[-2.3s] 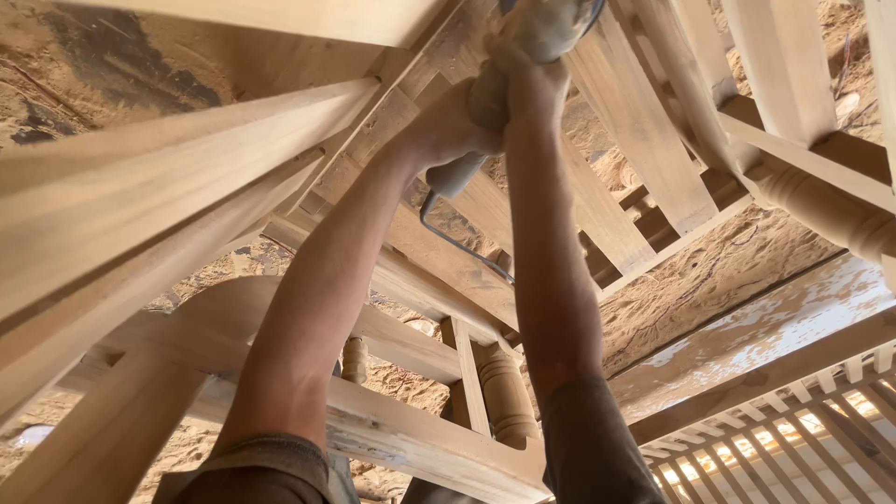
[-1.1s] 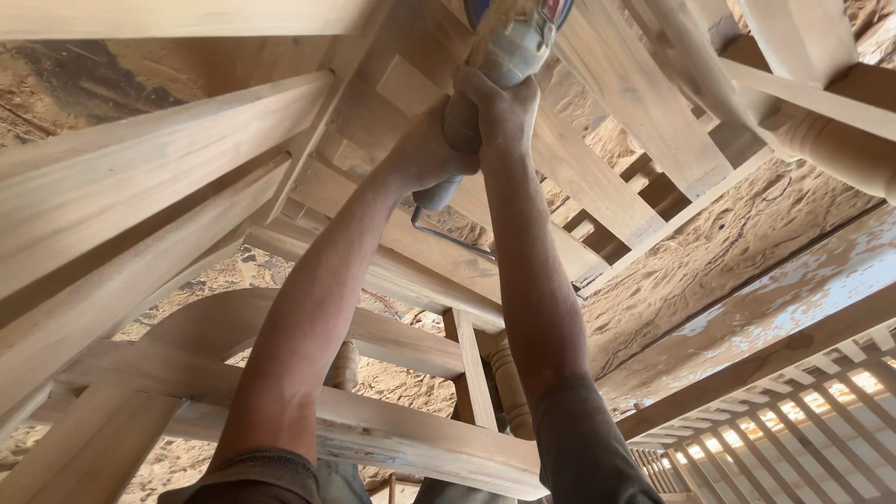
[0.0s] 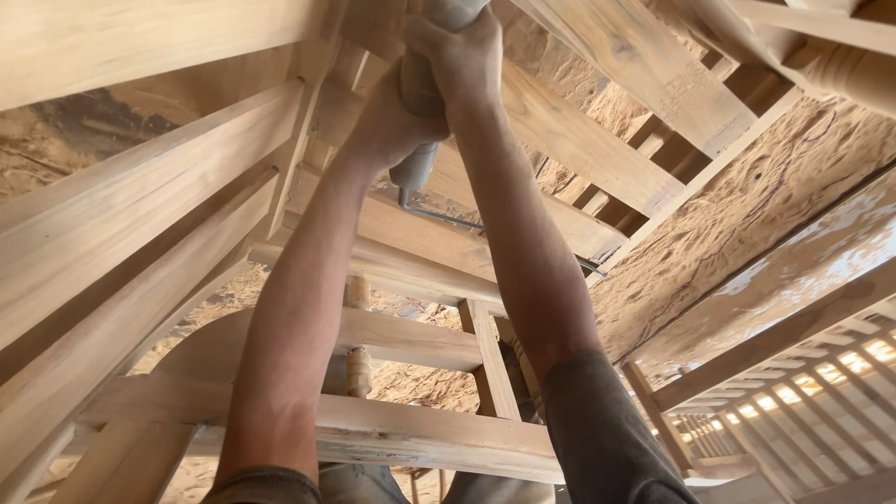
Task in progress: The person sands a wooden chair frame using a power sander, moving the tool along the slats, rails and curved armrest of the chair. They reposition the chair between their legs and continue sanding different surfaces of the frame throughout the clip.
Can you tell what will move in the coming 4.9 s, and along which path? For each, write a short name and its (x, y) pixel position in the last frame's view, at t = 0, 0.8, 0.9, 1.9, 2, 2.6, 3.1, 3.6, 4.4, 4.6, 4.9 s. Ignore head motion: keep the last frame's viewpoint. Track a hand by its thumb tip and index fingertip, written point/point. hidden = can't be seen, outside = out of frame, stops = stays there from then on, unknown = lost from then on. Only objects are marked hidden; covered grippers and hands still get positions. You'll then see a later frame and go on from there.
power sander with blue disc: (442, 28) (556, 100) (503, 47) (627, 163) (600, 141) (491, 84) (621, 188) (646, 169) (664, 185) (650, 199) (658, 191)
left hand: (458, 128)/(445, 65) (520, 185)/(507, 140) (494, 137)/(489, 100) (589, 237)/(576, 187) (567, 214)/(550, 168) (499, 172)/(486, 135) (593, 259)/(577, 209) (622, 241)/(610, 186) (649, 261)/(626, 215) (645, 272)/(621, 219) (644, 262)/(620, 217)
right hand: (413, 25)/(434, 11) (526, 101)/(534, 90) (476, 41)/(488, 34) (608, 168)/(616, 154) (584, 142)/(591, 130) (468, 92)/(498, 72) (605, 194)/(606, 182) (633, 171)/(636, 158) (652, 192)/(646, 175) (639, 203)/(636, 185) (651, 196)/(642, 182)

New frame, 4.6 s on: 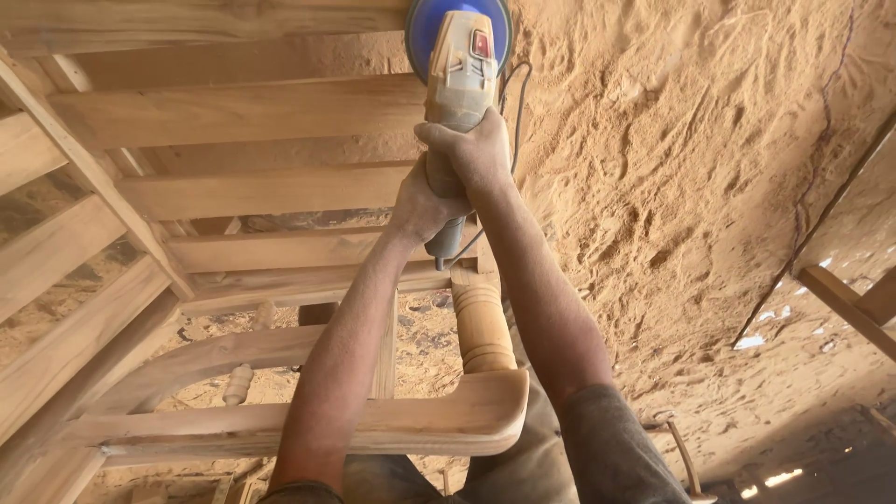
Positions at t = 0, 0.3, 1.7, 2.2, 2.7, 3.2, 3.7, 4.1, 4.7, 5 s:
power sander with blue disc: (455, 109) (464, 94) (458, 105) (352, 105) (365, 90) (434, 110) (445, 108) (435, 105) (388, 100) (414, 85)
left hand: (487, 194)/(457, 144) (489, 182)/(462, 141) (478, 190)/(448, 138) (406, 179)/(387, 144) (413, 164)/(393, 125) (460, 191)/(435, 137) (459, 191)/(433, 139) (449, 188)/(422, 137) (418, 176)/(394, 129) (423, 170)/(401, 129)
right hand: (424, 126)/(445, 101) (433, 110)/(452, 93) (423, 122)/(442, 101) (330, 130)/(361, 90) (344, 110)/(378, 82) (401, 131)/(427, 105) (406, 124)/(425, 106) (395, 122)/(413, 100) (352, 120)/(373, 100) (377, 99)/(393, 77)

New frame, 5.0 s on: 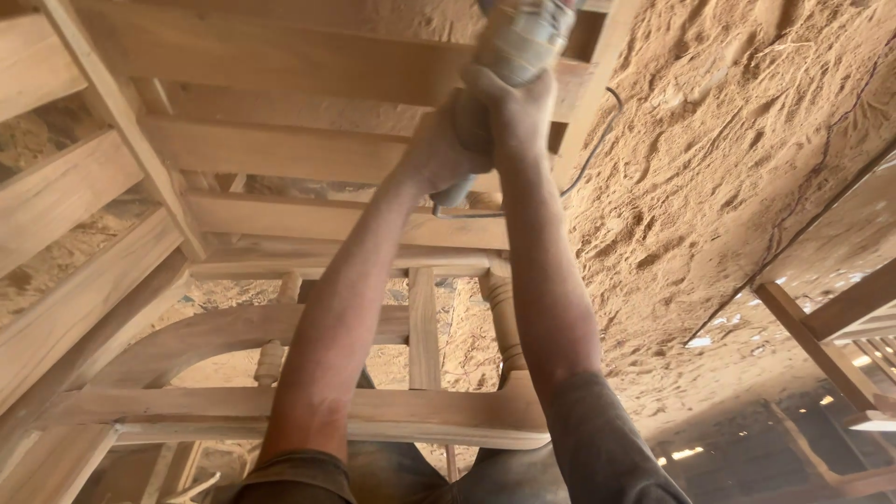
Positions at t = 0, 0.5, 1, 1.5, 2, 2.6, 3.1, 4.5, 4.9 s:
power sander with blue disc: (510, 63) (361, 49) (573, 72) (289, 34) (256, 68) (531, 79) (585, 112) (246, 124) (283, 98)
left hand: (500, 157)/(476, 107) (413, 137)/(393, 95) (556, 174)/(529, 122) (344, 104)/(332, 63) (318, 101)/(296, 63) (541, 173)/(514, 121) (557, 213)/(546, 136) (312, 200)/(288, 147) (335, 197)/(316, 147)
right hand: (472, 72)/(487, 49) (337, 74)/(363, 38) (534, 89)/(551, 66) (268, 34)/(284, 21) (182, 47)/(211, 35) (498, 99)/(512, 71) (547, 132)/(579, 84) (222, 159)/(243, 116) (258, 134)/(287, 89)

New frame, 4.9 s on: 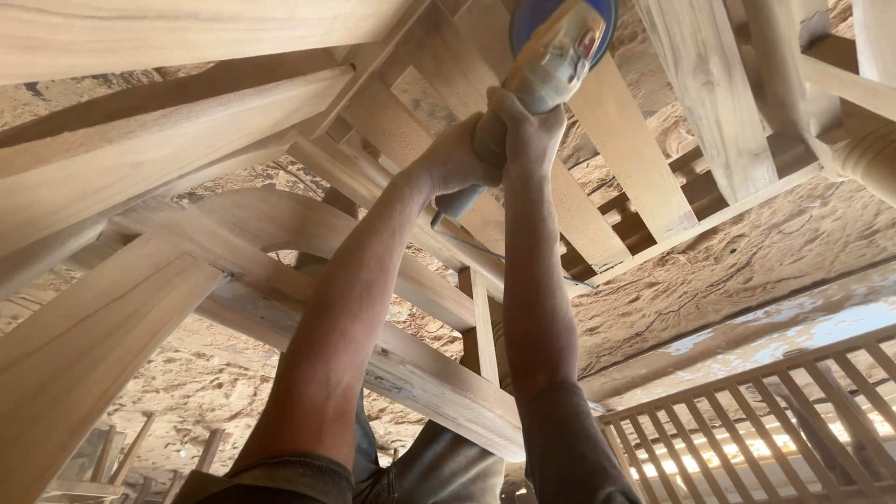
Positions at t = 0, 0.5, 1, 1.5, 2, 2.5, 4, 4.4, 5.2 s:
power sander with blue disc: (532, 87) (504, 46) (495, 95) (532, 96) (559, 145) (521, 98) (573, 203) (572, 165) (591, 233)
left hand: (505, 184)/(501, 132) (495, 141)/(499, 89) (493, 188)/(489, 131) (493, 186)/(494, 136) (520, 221)/(519, 177) (495, 180)/(497, 129) (532, 272)/(531, 219) (524, 234)/(526, 183) (543, 291)/(540, 232)
right hand: (494, 93)/(523, 77) (481, 37)/(500, 28) (463, 107)/(486, 88) (500, 98)/(515, 82) (527, 149)/(541, 135) (490, 99)/(503, 85) (548, 211)/(563, 193) (543, 167)/(554, 157) (569, 236)/(578, 223)

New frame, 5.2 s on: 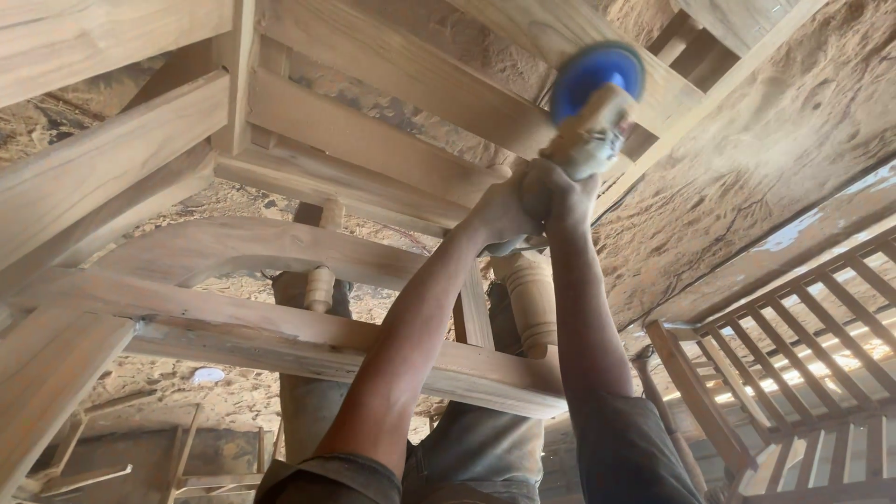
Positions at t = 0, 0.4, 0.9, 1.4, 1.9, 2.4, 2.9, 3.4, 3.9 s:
power sander with blue disc: (577, 151) (470, 69) (509, 113) (548, 111) (434, 59) (593, 134) (543, 132) (707, 252) (657, 157)
left hand: (542, 232)/(527, 168) (466, 167)/(455, 103) (527, 201)/(510, 148) (523, 198)/(515, 137) (463, 146)/(442, 96) (551, 201)/(549, 157) (547, 213)/(540, 179) (648, 302)/(645, 253) (685, 237)/(644, 183)
right hand: (544, 164)/(555, 145) (433, 90)/(443, 72) (476, 141)/(496, 107) (512, 129)/(526, 107) (403, 76)/(433, 42) (566, 140)/(580, 121) (522, 157)/(525, 143) (681, 254)/(688, 236) (631, 179)/(624, 168)

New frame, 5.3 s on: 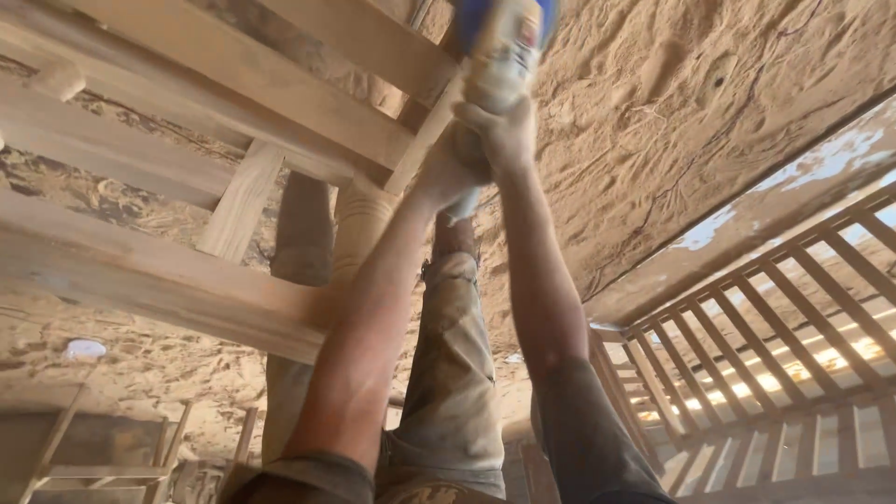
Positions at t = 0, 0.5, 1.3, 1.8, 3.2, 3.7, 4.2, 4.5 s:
power sander with blue disc: (493, 87) (521, 116) (501, 99) (477, 131) (527, 90) (515, 93) (505, 100) (498, 115)
left hand: (506, 175)/(479, 117) (533, 196)/(515, 142) (505, 187)/(481, 128) (508, 209)/(470, 154) (563, 163)/(524, 124) (554, 164)/(518, 127) (551, 168)/(512, 125) (544, 177)/(502, 134)
right hand: (463, 112)/(472, 95) (490, 142)/(505, 118) (466, 120)/(488, 99) (451, 163)/(463, 130) (500, 128)/(513, 97) (485, 129)/(508, 93) (477, 133)/(496, 96) (473, 146)/(488, 117)

